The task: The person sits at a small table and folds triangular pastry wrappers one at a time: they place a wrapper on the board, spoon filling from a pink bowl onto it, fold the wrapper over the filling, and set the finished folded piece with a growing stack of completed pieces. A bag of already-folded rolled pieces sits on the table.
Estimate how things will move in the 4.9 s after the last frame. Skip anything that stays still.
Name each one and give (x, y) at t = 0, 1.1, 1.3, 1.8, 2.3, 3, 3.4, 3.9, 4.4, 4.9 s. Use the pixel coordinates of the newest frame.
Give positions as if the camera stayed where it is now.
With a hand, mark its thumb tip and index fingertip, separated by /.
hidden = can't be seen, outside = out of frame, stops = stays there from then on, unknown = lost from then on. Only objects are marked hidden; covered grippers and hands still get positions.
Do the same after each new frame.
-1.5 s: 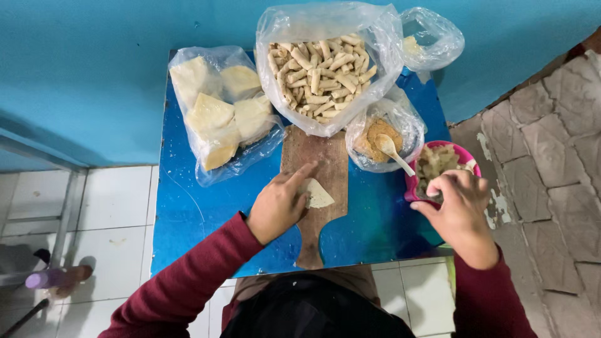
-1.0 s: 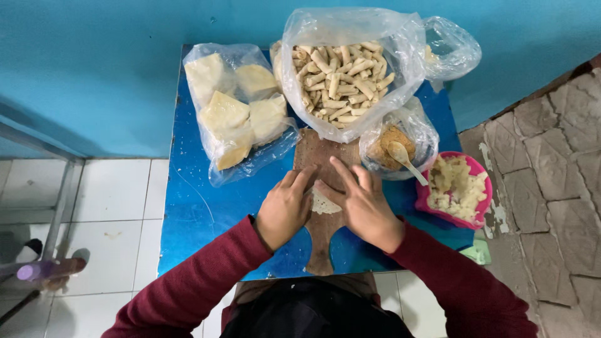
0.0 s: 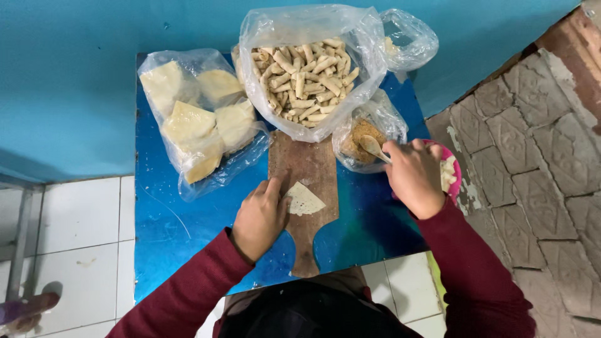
white plastic spoon: (377, 149) (333, 186) (318, 195) (380, 141) (380, 151) stops
triangular pastry wrapper: (304, 200) (305, 200) (304, 201) (307, 201) (305, 202) (301, 198) (300, 193) (300, 193) (298, 191) (298, 189)
left hand: (288, 201)/(284, 176) (286, 204)/(280, 191) (285, 203)/(280, 188) (294, 201)/(291, 186) (296, 204)/(297, 188) (295, 209)/(296, 202) (300, 206)/(295, 199) (292, 198)/(292, 193) (292, 199)/(293, 194) (289, 199)/(290, 189)
right hand: (385, 166)/(385, 150) (357, 180)/(353, 177) (345, 196)/(335, 190) (380, 158)/(388, 148) (315, 202)/(321, 198) (309, 213)/(308, 202) (308, 208)/(311, 200) (309, 195)/(308, 192) (306, 193)/(306, 191) (306, 190)/(304, 187)

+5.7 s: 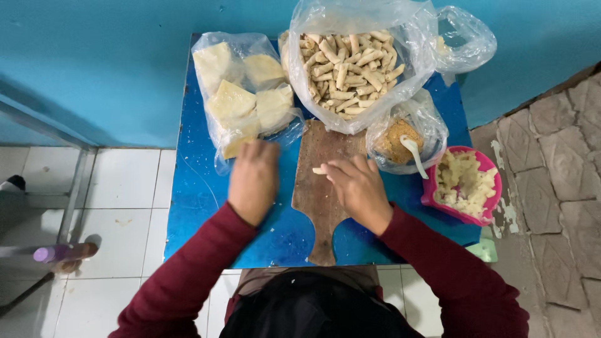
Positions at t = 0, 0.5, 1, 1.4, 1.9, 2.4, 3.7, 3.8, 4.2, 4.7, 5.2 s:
triangular pastry wrapper: (321, 170) (355, 171) hidden hidden hidden hidden hidden hidden hidden hidden hidden
stack of triangular pastry wrappers: (238, 140) (241, 133) (247, 146) (294, 166) (326, 156) (322, 161) (293, 142) (295, 142) (325, 162) (322, 174) (292, 145)
triangular pastry wrapper: hidden hidden hidden hidden hidden hidden (324, 143) (323, 142) (323, 137) (323, 128) (323, 128)
left hand: (271, 162)/(276, 148) (227, 146)/(228, 121) (234, 155)/(231, 146) (289, 163)/(287, 159) (327, 163)/(326, 141) (326, 178)/(316, 134) (290, 147)/(288, 128) (288, 146)/(288, 128) (310, 176)/(317, 145) (322, 179)/(314, 142) (288, 152)/(279, 128)
right hand: (333, 179)/(326, 169) (352, 171)/(364, 161) (347, 152)/(359, 108) (327, 187)/(331, 170) (337, 174)/(337, 167) (333, 174)/(333, 166) (333, 169)/(334, 164) (329, 171)/(330, 166) (328, 177)/(330, 163) (345, 161)/(341, 160) (336, 170)/(334, 164)

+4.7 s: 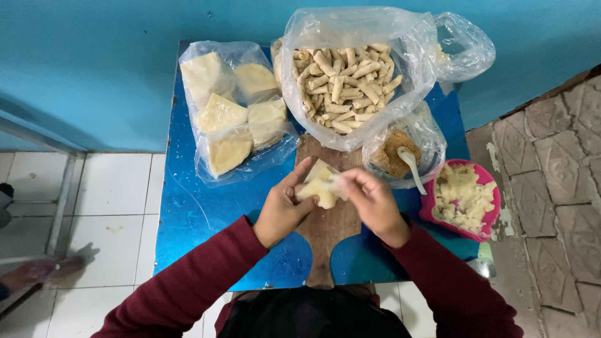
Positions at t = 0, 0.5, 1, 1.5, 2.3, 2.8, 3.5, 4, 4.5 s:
stack of triangular pastry wrappers: (317, 191) (286, 161) (305, 169) (321, 180) (320, 184) (313, 184) (290, 164) (294, 165) (298, 169)
triangular pastry wrapper: hidden hidden hidden hidden hidden (327, 179) (320, 187) (321, 190) (320, 198)
left hand: (317, 200)/(309, 159) (282, 172)/(272, 145) (296, 179)/(291, 150) (309, 202)/(310, 157) (319, 204)/(305, 155) (311, 193)/(299, 150) (286, 170)/(281, 148) (289, 171)/(285, 149) (294, 174)/(292, 153)
right hand: (342, 181)/(337, 180) (332, 192)/(330, 186) (318, 210)/(326, 192) (325, 198)/(330, 188) (329, 199)/(333, 195) (341, 185)/(338, 167) (334, 199)/(331, 180) (312, 222)/(327, 197) (333, 189)/(335, 185)

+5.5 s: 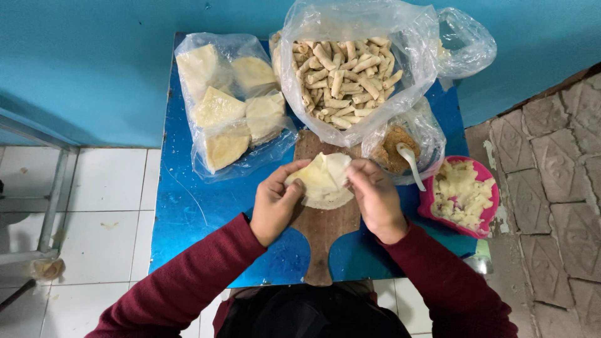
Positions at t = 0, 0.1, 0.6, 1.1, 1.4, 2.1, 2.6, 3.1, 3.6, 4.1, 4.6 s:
stack of triangular pastry wrappers: (312, 177) (307, 176) (290, 166) (305, 173) (322, 181) (321, 188) (316, 201) (315, 204) (313, 190) hidden hidden
triangular pastry wrapper: (337, 169) (346, 165) (324, 183) (328, 191) stops
triangular pastry wrapper: hidden hidden hidden hidden hidden (343, 182) (334, 191) (333, 190) (341, 191) (326, 198) (323, 201)
left hand: (300, 182)/(308, 164) (293, 178)/(302, 162) (276, 167)/(281, 150) (287, 169)/(297, 161) (308, 187)/(319, 172) (316, 196)/(321, 185) (322, 210)/(323, 201) (322, 213)/(323, 203) (299, 189)/(305, 187) (256, 163)/(248, 156) (270, 172)/(266, 160)
right hand: (353, 171)/(346, 172) (368, 162)/(363, 161) (329, 202)/(331, 198) (320, 210)/(328, 199) (332, 193)/(337, 183) (352, 189)/(347, 184) (334, 201)/(337, 180) (335, 206)/(336, 185) (360, 194)/(352, 185) (339, 209)/(337, 201) (325, 226)/(321, 216)

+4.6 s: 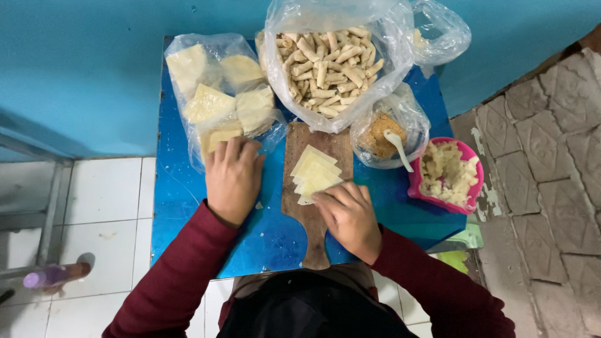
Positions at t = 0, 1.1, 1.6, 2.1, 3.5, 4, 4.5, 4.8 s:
left hand: (262, 157)/(258, 145) (339, 185)/(336, 181) (314, 181)/(312, 155) (311, 190)/(304, 154) (311, 190)/(297, 155) (311, 190)/(298, 155) (310, 189)/(297, 154) (310, 190)/(293, 153)
right hand: (318, 205)/(313, 196) (448, 211)/(455, 200) (429, 206)/(445, 191) (345, 187)/(314, 171) (346, 159)/(318, 140) (354, 165)/(327, 155) (341, 146)/(308, 134) (337, 156)/(303, 143)

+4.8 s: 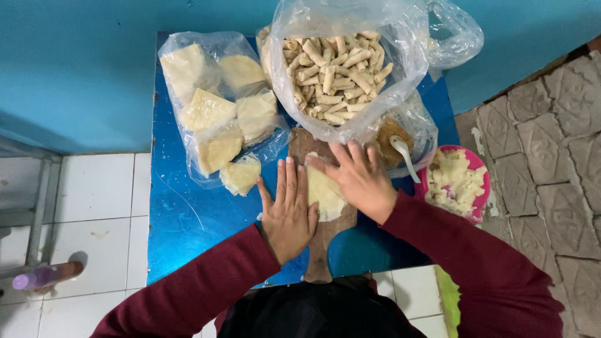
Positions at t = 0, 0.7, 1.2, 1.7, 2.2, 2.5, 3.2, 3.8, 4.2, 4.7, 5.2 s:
white plastic spoon: (404, 153) (404, 153) (404, 153) (404, 153) (404, 153) (404, 153) (404, 153) (409, 143) (402, 147) (383, 171) (339, 204)
left hand: (316, 205)/(299, 167) (317, 207)/(302, 169) (322, 208)/(309, 171) (316, 210)/(301, 173) (315, 209)/(300, 172) (315, 208)/(300, 172) (319, 208)/(305, 172) (321, 222)/(306, 216) (324, 220)/(311, 217) (318, 221)/(310, 210) (317, 217)/(314, 199)
right hand: (344, 169)/(309, 156) (409, 202)/(409, 163) (450, 249)/(447, 220) (347, 226)/(322, 205) (355, 237)/(352, 233) (362, 223)/(336, 202) (382, 207)/(374, 194) (445, 157)/(440, 149) (440, 149)/(433, 145) (424, 176)/(412, 172) (377, 235)/(369, 218)

